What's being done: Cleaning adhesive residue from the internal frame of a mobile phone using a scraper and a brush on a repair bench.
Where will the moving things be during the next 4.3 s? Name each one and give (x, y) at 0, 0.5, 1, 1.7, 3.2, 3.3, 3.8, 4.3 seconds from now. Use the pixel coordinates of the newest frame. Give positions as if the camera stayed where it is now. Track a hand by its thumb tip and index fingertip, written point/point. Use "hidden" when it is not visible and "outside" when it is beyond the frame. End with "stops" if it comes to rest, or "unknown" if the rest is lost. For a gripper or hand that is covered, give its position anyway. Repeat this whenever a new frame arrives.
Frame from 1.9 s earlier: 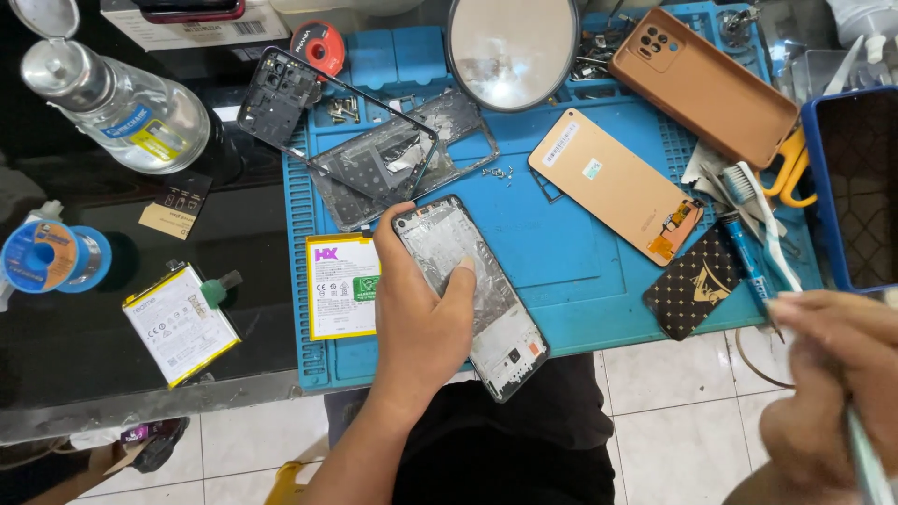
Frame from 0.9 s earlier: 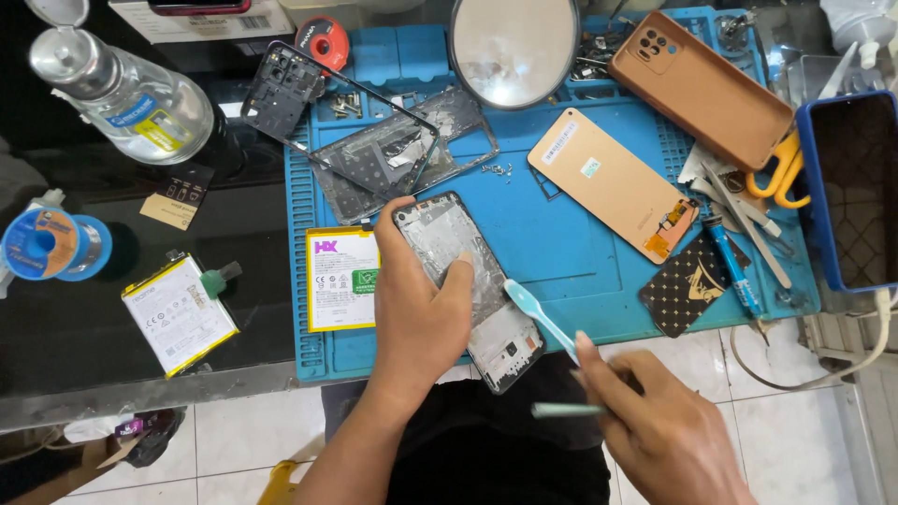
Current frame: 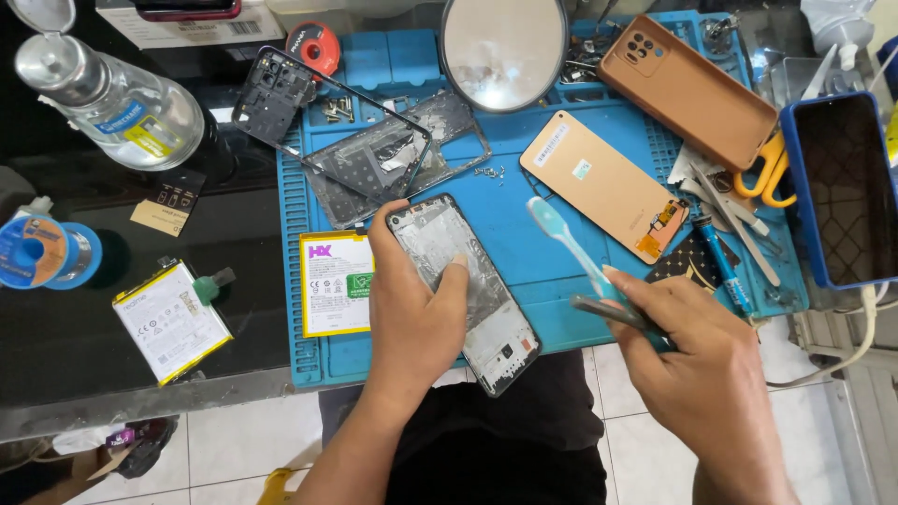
white and teal toothbrush: (599, 278) (605, 234) stops
green metal scraper knife: (631, 317) (705, 377) (626, 353) stops
right hand: (620, 317)/(613, 270) (658, 303)/(620, 265) (546, 308)/(546, 306) (544, 323)/(570, 336) stops

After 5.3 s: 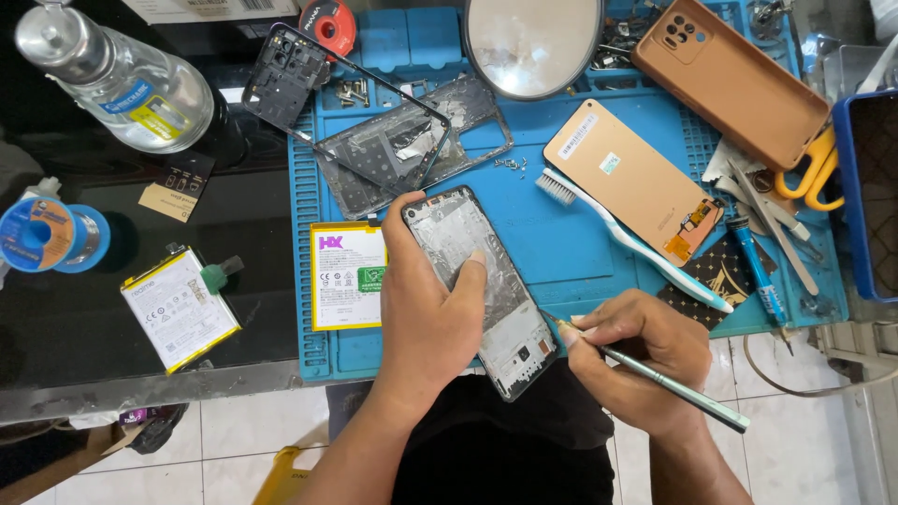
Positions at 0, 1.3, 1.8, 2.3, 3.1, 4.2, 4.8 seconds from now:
green metal scraper knife: (645, 370) (647, 373) (651, 375) (655, 383) (660, 385) (605, 421) (603, 424)
right hand: (564, 326)/(592, 345) (566, 329)/(601, 349) (568, 330)/(599, 349) (571, 336)/(613, 356) (578, 338)/(615, 360) (550, 360)/(579, 382) (559, 360)/(586, 392)

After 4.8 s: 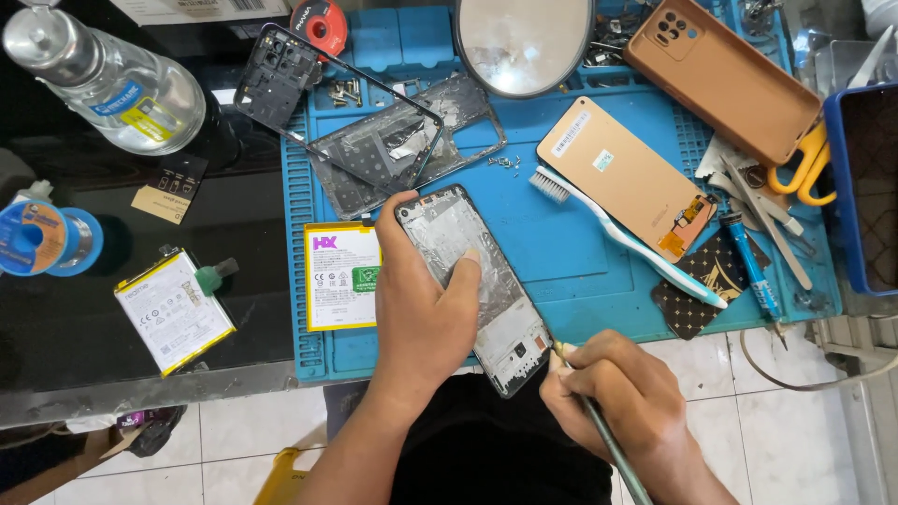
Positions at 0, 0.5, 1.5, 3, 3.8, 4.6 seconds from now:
white and teal toothbrush: (623, 237) (625, 239) (623, 345) (631, 272) (630, 246) (630, 246)
green metal scraper knife: (599, 421) (724, 388) (703, 439) (683, 357) (672, 321) (624, 289)
right hand: (554, 357)/(581, 389) (690, 293)/(687, 262) (679, 384)/(637, 336) (646, 302)/(645, 267) (598, 344)/(633, 315) (566, 329)/(584, 303)

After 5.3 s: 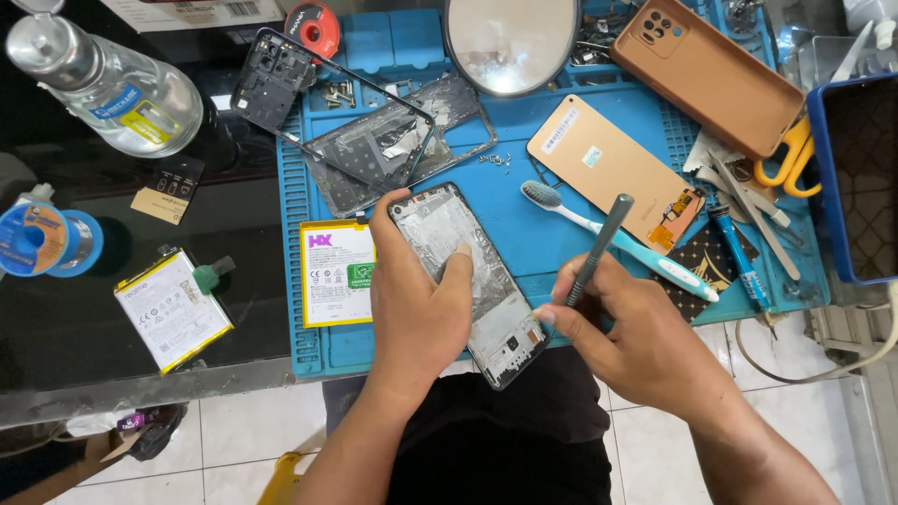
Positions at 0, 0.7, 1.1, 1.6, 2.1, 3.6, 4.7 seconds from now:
green metal scraper knife: (589, 264) (583, 271) (585, 266) (591, 268) (591, 266) (602, 283) (656, 319)
right hand: (546, 313)/(558, 300) (543, 321)/(554, 308) (543, 316)/(553, 307) (547, 317)/(557, 306) (549, 316)/(559, 305) (552, 320)/(565, 308) (577, 331)/(602, 325)

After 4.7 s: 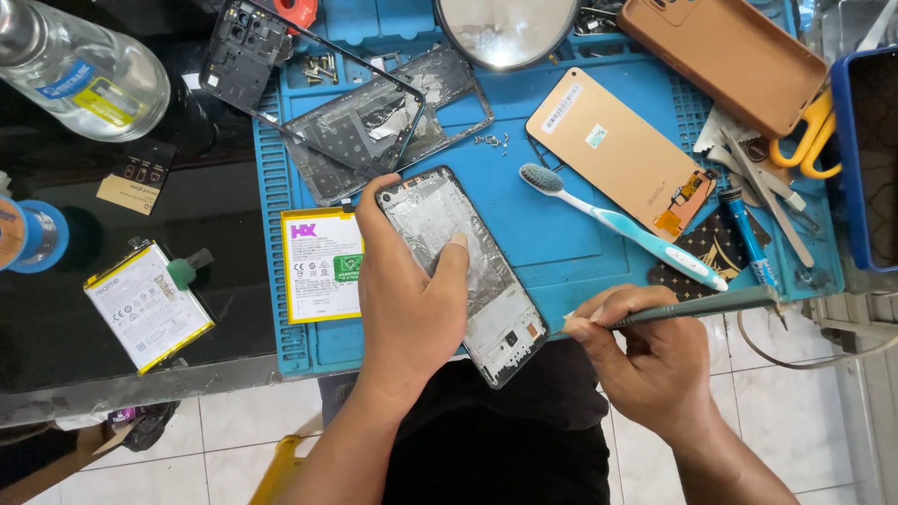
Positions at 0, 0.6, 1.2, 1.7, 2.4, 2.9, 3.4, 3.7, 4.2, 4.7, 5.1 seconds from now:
white and teal toothbrush: (622, 226) (622, 226) (622, 226) (622, 226) (622, 226) (622, 226) (622, 226) (622, 226) (624, 228) (615, 239) (691, 309)
green metal scraper knife: (662, 313) (662, 311) (660, 308) (617, 269) (594, 273) (587, 279) (549, 266) (714, 228) (671, 310) (648, 304) (738, 408)
right hand: (578, 325)/(605, 319) (577, 322)/(605, 316) (571, 325)/(602, 319) (555, 311)/(571, 297) (547, 311)/(558, 304) (544, 316)/(554, 306) (529, 308)/(532, 304) (617, 270)/(629, 247) (628, 260)/(648, 221) (618, 253)/(635, 226) (709, 337)/(703, 307)

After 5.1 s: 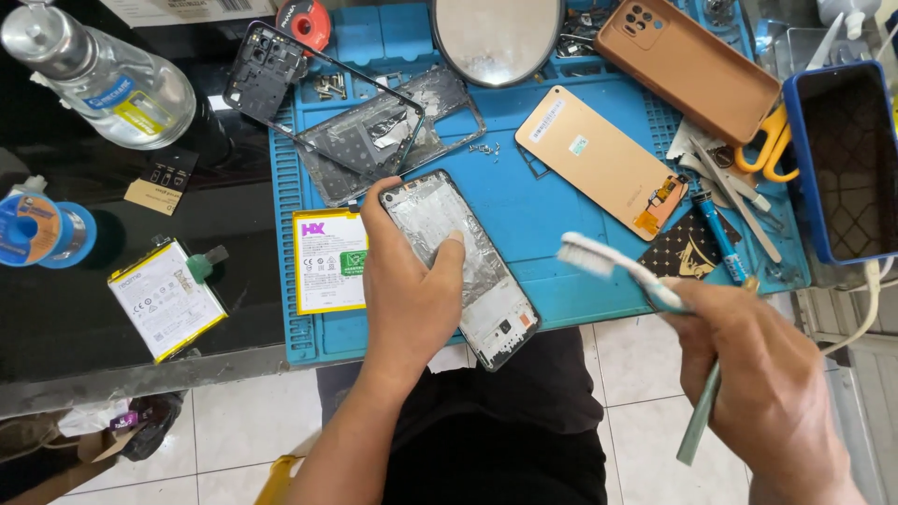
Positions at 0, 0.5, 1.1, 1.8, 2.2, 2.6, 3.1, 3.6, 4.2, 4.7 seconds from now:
phone body with exposed silver internal frame: (460, 269) (460, 268) (461, 268) (460, 268) (461, 268) (461, 268) (461, 266) (471, 287) stops
white and teal toothbrush: (666, 292) (637, 336) (652, 353) (641, 339) (651, 324) (688, 273) (653, 250) stops
green metal scraper knife: (713, 382) (713, 391) (756, 410) (738, 394) (744, 383) (778, 332) (770, 307) (702, 357) (596, 328) (594, 328)
left hand: (450, 237)/(408, 186) (451, 237)/(409, 184) (451, 236)/(410, 186) (452, 238)/(410, 185) (452, 235)/(411, 186) (453, 236)/(409, 184) (454, 236)/(410, 184) (470, 250)/(431, 188) (464, 248)/(432, 189) (462, 247)/(431, 188)
right hand: (684, 319)/(678, 291) (684, 348)/(644, 326) (694, 376)/(661, 344) (684, 365)/(648, 330) (674, 354)/(654, 317) (710, 303)/(708, 264) (697, 282)/(718, 234) (782, 381)/(618, 332) (538, 302)/(561, 313) (536, 304)/(559, 313)

